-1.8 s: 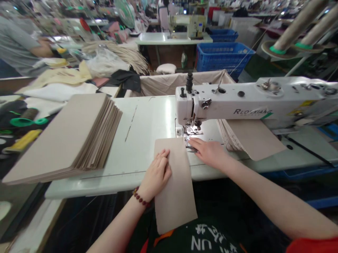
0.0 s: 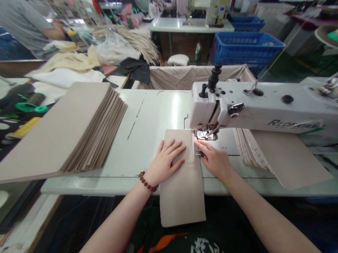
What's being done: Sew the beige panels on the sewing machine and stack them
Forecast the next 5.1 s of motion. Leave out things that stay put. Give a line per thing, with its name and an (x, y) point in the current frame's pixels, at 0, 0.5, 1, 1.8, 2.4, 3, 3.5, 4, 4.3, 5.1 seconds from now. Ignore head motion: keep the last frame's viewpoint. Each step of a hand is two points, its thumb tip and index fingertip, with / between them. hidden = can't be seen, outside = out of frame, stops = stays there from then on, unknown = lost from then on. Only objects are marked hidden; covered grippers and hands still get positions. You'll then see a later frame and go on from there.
beige fabric panel: (182, 176) (180, 162) (181, 146) (179, 128) (178, 115) (178, 113) (179, 113) (179, 116) (158, 149) (168, 183)
thread snips: (200, 154) (201, 155) (201, 154) (200, 154) (201, 154) (201, 154) (201, 154) (201, 153) (200, 159) (232, 207)
left hand: (183, 160)/(187, 147) (183, 160)/(187, 148) (183, 160)/(187, 149) (184, 163)/(190, 151) (187, 150)/(190, 138) (187, 147)/(190, 134) (188, 147)/(190, 134) (188, 145)/(187, 131) (165, 148)/(164, 139) (200, 204)/(206, 185)
right hand: (205, 154)/(195, 142) (205, 155)/(195, 143) (205, 155)/(195, 143) (205, 155)/(195, 143) (205, 155)/(196, 143) (205, 154)/(196, 144) (205, 154)/(196, 143) (206, 155)/(197, 145) (208, 165)/(200, 155) (226, 207)/(228, 203)

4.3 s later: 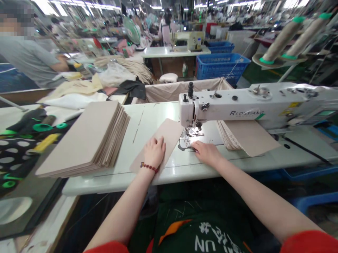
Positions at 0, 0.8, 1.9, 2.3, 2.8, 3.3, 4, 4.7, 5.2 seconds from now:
beige fabric panel: (158, 145) (167, 168) (175, 168) (189, 204) (189, 214) (188, 217) (188, 216) (184, 175) (88, 131)
thread snips: (192, 149) (219, 179) (216, 163) (212, 172) (215, 176) (219, 180) (221, 173) (237, 152) (221, 166)
left hand: (164, 144)/(163, 138) (195, 182)/(198, 166) (197, 168)/(196, 165) (197, 169)/(198, 171) (200, 172)/(201, 178) (199, 176)/(201, 179) (203, 177)/(201, 182) (127, 165)/(132, 166) (76, 156)/(90, 145)
right hand: (198, 152)/(192, 147) (215, 179)/(216, 178) (205, 166)/(204, 167) (212, 178)/(210, 173) (211, 181)/(207, 176) (214, 185)/(212, 180) (217, 174)/(213, 180) (229, 153)/(228, 156) (211, 169)/(208, 166)

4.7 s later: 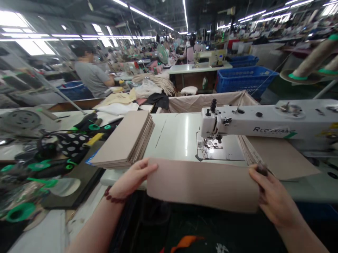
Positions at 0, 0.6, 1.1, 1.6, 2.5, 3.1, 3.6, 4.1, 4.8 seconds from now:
beige fabric panel: (202, 184) (127, 133) (123, 136) stops
beige fabric panel: (283, 156) (283, 156) (278, 154) (232, 183) (196, 175) (197, 174) (197, 175) (195, 167) (195, 151)
thread snips: (262, 170) (243, 182) (289, 176) (232, 238) (211, 157) stops
left hand: (156, 165)/(158, 167) (120, 152)/(129, 145) (142, 163)/(147, 150) (227, 168)/(223, 158) (197, 166)/(200, 154) (197, 166)/(200, 154) unknown
right hand: (252, 169)/(250, 173) (231, 184)/(228, 180) (286, 177)/(276, 161) (239, 241)/(226, 228) (215, 159)/(207, 150) stops

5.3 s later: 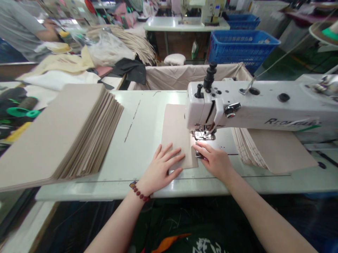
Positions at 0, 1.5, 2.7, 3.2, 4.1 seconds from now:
beige fabric panel: (178, 136) (176, 115) (147, 191) (169, 186) (165, 185)
thread snips: (200, 155) (201, 156) (231, 200) (233, 206) (227, 201)
left hand: (181, 169)/(186, 156) (185, 152)/(188, 136) (150, 180)/(160, 165) (208, 203)/(218, 197) (165, 170)/(160, 159)
right hand: (204, 157)/(194, 146) (204, 156)/(194, 146) (224, 198)/(216, 193) (230, 209)/(230, 207) (223, 202)/(223, 197)

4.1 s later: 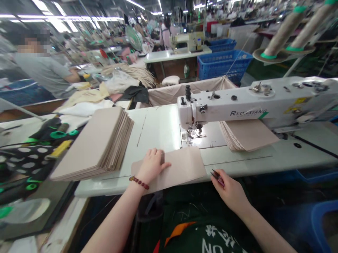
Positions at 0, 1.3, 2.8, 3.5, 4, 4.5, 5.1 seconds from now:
beige fabric panel: (169, 169) (88, 139) (103, 134) stops
beige fabric panel: (251, 134) (251, 134) (244, 143) (227, 163) (158, 165) (160, 153) (160, 153)
stack of beige fabric panels: (246, 136) (246, 136) (246, 136) (256, 139) (246, 134) (252, 136) (248, 133)
thread snips: (218, 178) hidden (283, 150) (258, 135) (249, 131) (292, 142) (286, 134)
left hand: (169, 162)/(165, 154) (92, 128)/(78, 140) (223, 125)/(224, 124) (216, 150)/(218, 147) (155, 157)/(152, 157) (219, 150)/(218, 138) unknown

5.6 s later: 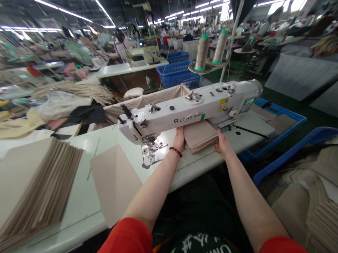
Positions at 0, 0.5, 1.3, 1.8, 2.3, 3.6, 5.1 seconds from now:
beige fabric panel: (115, 183) (115, 183) (136, 195) (144, 190) (141, 188) (137, 170) (127, 144)
thread snips: (221, 142) (220, 158) (155, 163) stops
left hand: (183, 124)/(183, 121) (162, 158)/(166, 154) (141, 186)/(141, 170) unknown
right hand: (218, 130)/(215, 137) (205, 158)/(200, 153) (158, 163)/(151, 155) stops

